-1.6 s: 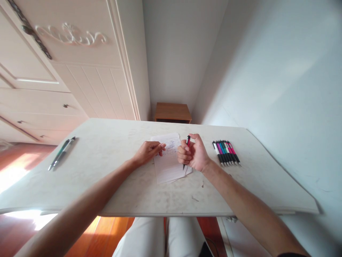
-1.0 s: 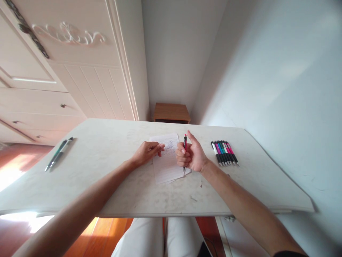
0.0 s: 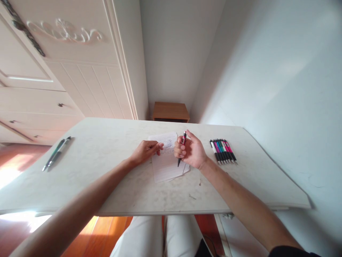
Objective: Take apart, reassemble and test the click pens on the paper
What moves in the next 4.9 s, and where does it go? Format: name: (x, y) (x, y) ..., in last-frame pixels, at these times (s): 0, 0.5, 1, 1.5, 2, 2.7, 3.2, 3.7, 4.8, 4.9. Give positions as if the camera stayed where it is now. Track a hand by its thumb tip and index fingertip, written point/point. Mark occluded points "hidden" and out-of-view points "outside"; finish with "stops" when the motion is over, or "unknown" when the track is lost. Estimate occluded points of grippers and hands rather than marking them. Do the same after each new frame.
pink click pen: (182, 148) (183, 150) (184, 150) (183, 149) (185, 149) (191, 142) (194, 139) (183, 140) (171, 150) (171, 150)
left hand: (164, 144)/(161, 153) (164, 144)/(161, 153) (163, 145)/(161, 153) (163, 144)/(161, 153) (163, 145)/(161, 153) (161, 141)/(159, 150) (157, 144)/(158, 141) (159, 145)/(161, 141) stops
right hand: (185, 131)/(182, 141) (185, 135)/(176, 138) (187, 135)/(177, 138) (185, 133)/(176, 138) (188, 134)/(179, 136) (195, 126)/(191, 128) (197, 127)/(189, 128) (179, 139)/(174, 141) (166, 153)/(164, 154) (165, 154)/(163, 155)

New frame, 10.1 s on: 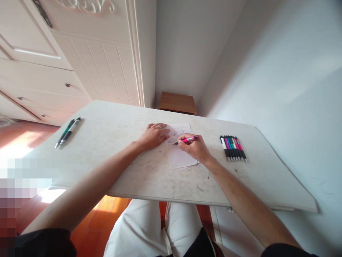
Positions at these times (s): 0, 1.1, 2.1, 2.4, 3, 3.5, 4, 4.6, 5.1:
pink click pen: (186, 141) (193, 135) (191, 135) (190, 134) (191, 139) (239, 141) (245, 149) stops
right hand: (180, 143)/(180, 145) (185, 137)/(185, 140) (187, 132)/(192, 120) (187, 132)/(191, 118) (185, 139)/(188, 125) (236, 132)/(234, 136) (247, 143)/(243, 144) (249, 143)/(244, 143) (254, 139)/(249, 139)

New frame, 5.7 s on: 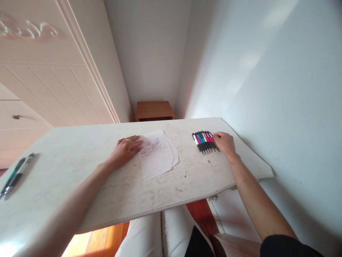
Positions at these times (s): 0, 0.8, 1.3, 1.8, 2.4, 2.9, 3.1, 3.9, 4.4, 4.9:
left hand: (142, 146)/(143, 142) (142, 146)/(143, 142) (142, 146)/(143, 142) (142, 146)/(143, 142) (142, 146)/(143, 141) (142, 146)/(143, 141) (142, 147)/(143, 142) (141, 146)/(143, 142) (140, 145)/(142, 139) (107, 146)/(110, 140)
right hand: (215, 136)/(211, 137) (208, 140)/(204, 141) (208, 159)/(203, 157) (206, 160)/(201, 159) stops

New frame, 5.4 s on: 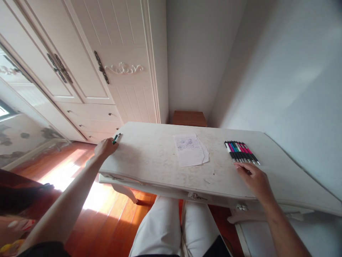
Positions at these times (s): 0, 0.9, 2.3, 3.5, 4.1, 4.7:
green click pen: (114, 140) (113, 141) (195, 136) (183, 132) (189, 133) (189, 134)
left hand: (118, 144)/(115, 144) (113, 144)/(112, 142) (195, 139)/(193, 133) (186, 137)/(185, 136) stops
right hand: (238, 166)/(235, 166) (238, 167)/(237, 167) (237, 163)/(233, 162) (194, 133)/(194, 140) (198, 133)/(197, 141) (195, 135)/(195, 144)

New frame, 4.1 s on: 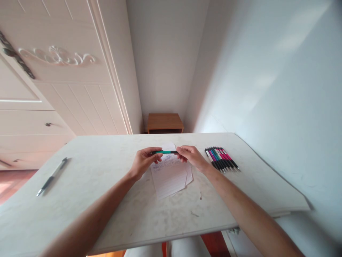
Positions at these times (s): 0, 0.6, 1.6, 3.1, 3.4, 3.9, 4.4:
left hand: (164, 155)/(162, 150) (163, 153)/(162, 152) (161, 152)/(159, 154) (158, 150)/(158, 148) stops

